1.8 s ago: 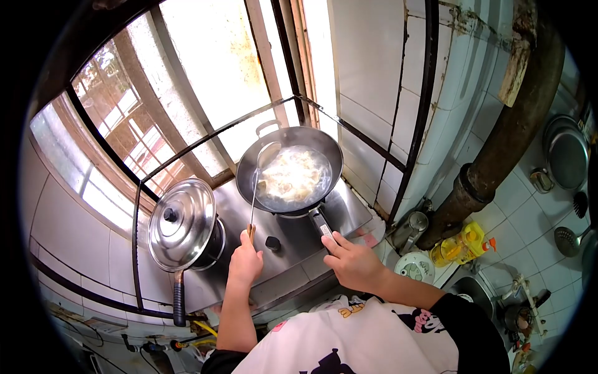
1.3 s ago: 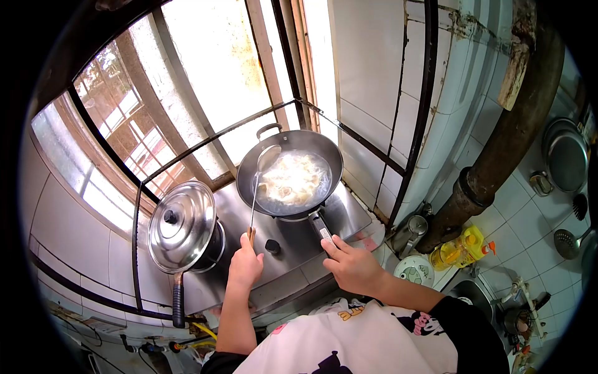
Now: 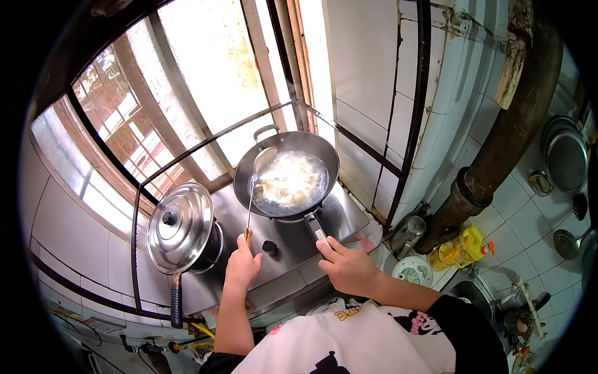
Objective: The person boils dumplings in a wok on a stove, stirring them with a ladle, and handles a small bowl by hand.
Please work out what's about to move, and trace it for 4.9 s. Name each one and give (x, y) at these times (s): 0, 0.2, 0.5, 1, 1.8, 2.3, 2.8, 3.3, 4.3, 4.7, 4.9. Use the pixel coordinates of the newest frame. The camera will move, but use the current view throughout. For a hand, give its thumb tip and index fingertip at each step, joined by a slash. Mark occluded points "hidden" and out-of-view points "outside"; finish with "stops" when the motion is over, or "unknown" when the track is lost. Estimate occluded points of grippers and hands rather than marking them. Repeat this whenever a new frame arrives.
metal ladle with wooden handle: (252, 188) (253, 189) (251, 195) (250, 222) (290, 191) (262, 185) (262, 202) (255, 184) (249, 186) stops
left hand: (260, 255)/(242, 236) (254, 252)/(242, 236) (234, 257)/(226, 237) (206, 271)/(206, 247) (255, 238)/(260, 219) (234, 229)/(241, 213) (233, 255)/(236, 233) (244, 245)/(236, 227) (260, 252)/(239, 234) stops

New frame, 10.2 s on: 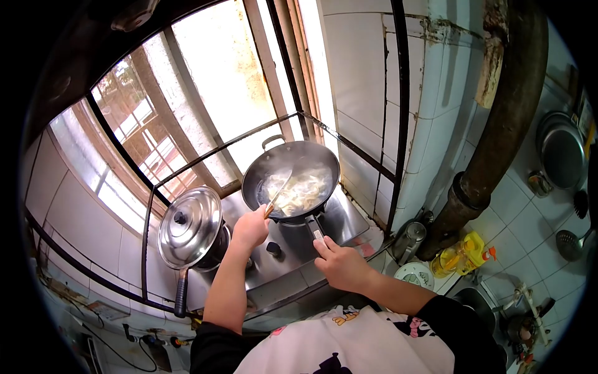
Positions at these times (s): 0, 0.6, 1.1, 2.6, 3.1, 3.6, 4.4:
metal ladle with wooden handle: (279, 192) (250, 202) (246, 219) (253, 207) (276, 202) (279, 193) (269, 188)
left hand: (267, 220)/(263, 208) (213, 242)/(217, 221) (202, 251)/(208, 235) (221, 244)/(230, 229) (242, 244)/(248, 226) (253, 235)/(253, 219) (267, 246)/(254, 227)

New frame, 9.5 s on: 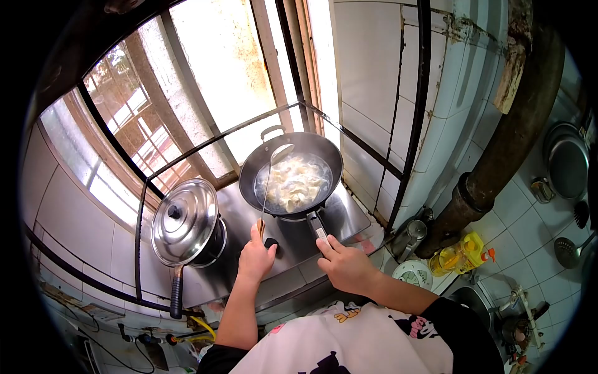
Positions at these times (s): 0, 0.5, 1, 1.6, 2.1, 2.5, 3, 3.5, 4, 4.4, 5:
metal ladle with wooden handle: (268, 182) (269, 183) (268, 182) (268, 182) (269, 183) (269, 183) (268, 184) (267, 184) (268, 184) (255, 178) (273, 161)
left hand: (275, 247)/(253, 224) (274, 246)/(253, 224) (274, 247)/(253, 225) (275, 247)/(253, 224) (275, 247)/(254, 225) (273, 246)/(253, 229) (274, 248)/(254, 232) (273, 249)/(254, 234) (271, 248)/(254, 234) (241, 227)/(236, 216) (253, 201)/(249, 195)

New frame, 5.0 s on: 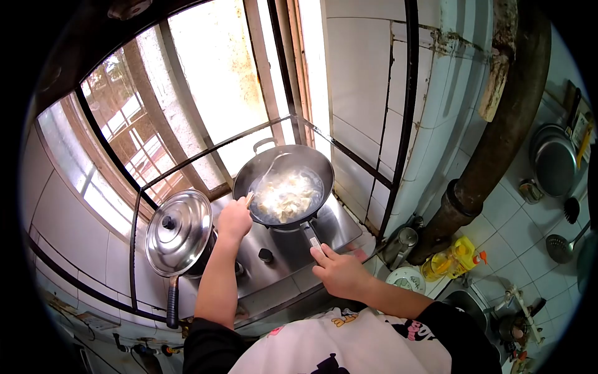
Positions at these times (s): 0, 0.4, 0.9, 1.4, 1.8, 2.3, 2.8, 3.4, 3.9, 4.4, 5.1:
metal ladle with wooden handle: (266, 173) (283, 196) (237, 217) (243, 213) (258, 191) (272, 207) (236, 227) (276, 213) (277, 193) (250, 203) (277, 208)
left hand: (247, 212)/(243, 206) (246, 228)/(252, 216) (190, 261)/(198, 242) (207, 246)/(219, 231) (229, 226)/(234, 214) (240, 245)/(245, 230) (190, 268)/(193, 249) (238, 252)/(241, 235) (245, 226)/(253, 214) (217, 241)/(228, 224) (242, 246)/(249, 232)
right hand: (326, 274)/(324, 271) (326, 274)/(325, 272) (326, 274)/(325, 272) (327, 274)/(326, 272) (326, 274)/(326, 272) (325, 274)/(325, 272) (327, 266)/(324, 250) (327, 268)/(318, 269) stops

